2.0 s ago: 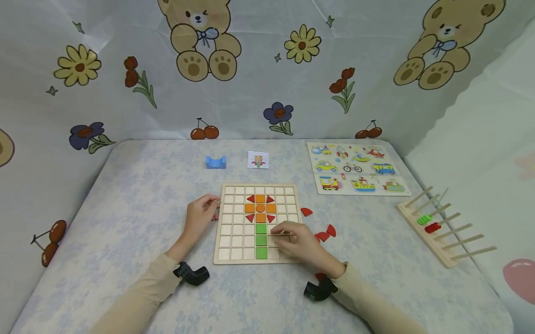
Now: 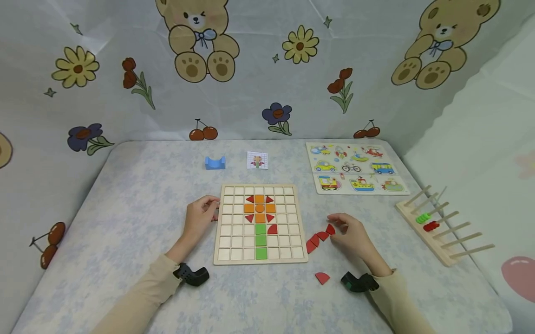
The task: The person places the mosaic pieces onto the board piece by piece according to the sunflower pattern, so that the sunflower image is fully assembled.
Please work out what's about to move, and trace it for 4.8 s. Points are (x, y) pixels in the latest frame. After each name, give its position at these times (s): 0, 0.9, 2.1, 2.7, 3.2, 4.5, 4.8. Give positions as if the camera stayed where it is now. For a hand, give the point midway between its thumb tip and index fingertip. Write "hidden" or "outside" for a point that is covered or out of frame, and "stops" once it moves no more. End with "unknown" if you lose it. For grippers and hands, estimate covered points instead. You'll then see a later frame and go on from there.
red quarter-circle tile: (330, 229) (313, 225) (283, 230) stops
red quarter-circle tile: (322, 277) (322, 277) (322, 277) (322, 277) (315, 269) (311, 259) (283, 242)
right hand: (332, 227) (313, 224) (286, 231) (289, 234) (315, 275) (309, 260) (283, 243)

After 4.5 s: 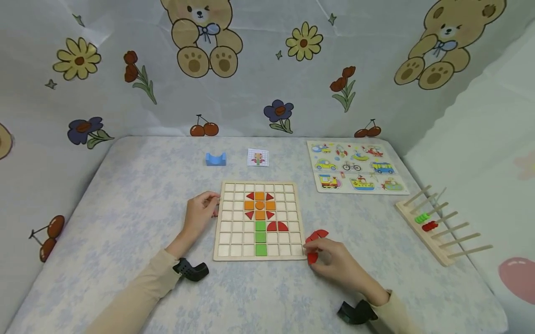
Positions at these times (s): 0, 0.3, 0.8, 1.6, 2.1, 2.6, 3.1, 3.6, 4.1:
red quarter-circle tile: (312, 257) (284, 239) (272, 237) stops
red quarter-circle tile: (322, 233) (322, 233) (322, 233) (321, 234) (320, 234) (319, 229) (257, 223) (237, 227) (238, 227)
right hand: (309, 257) (284, 240) (273, 236) (304, 225) (323, 233) (319, 228) (258, 223) (238, 226) (277, 216)

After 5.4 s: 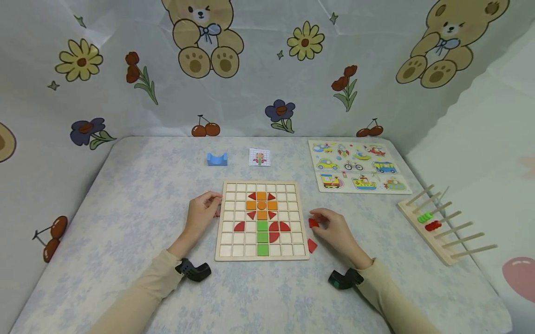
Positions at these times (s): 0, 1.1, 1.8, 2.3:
red quarter-circle tile: (313, 223) (250, 226) stops
right hand: (315, 221) (250, 226) (314, 245) (314, 240)

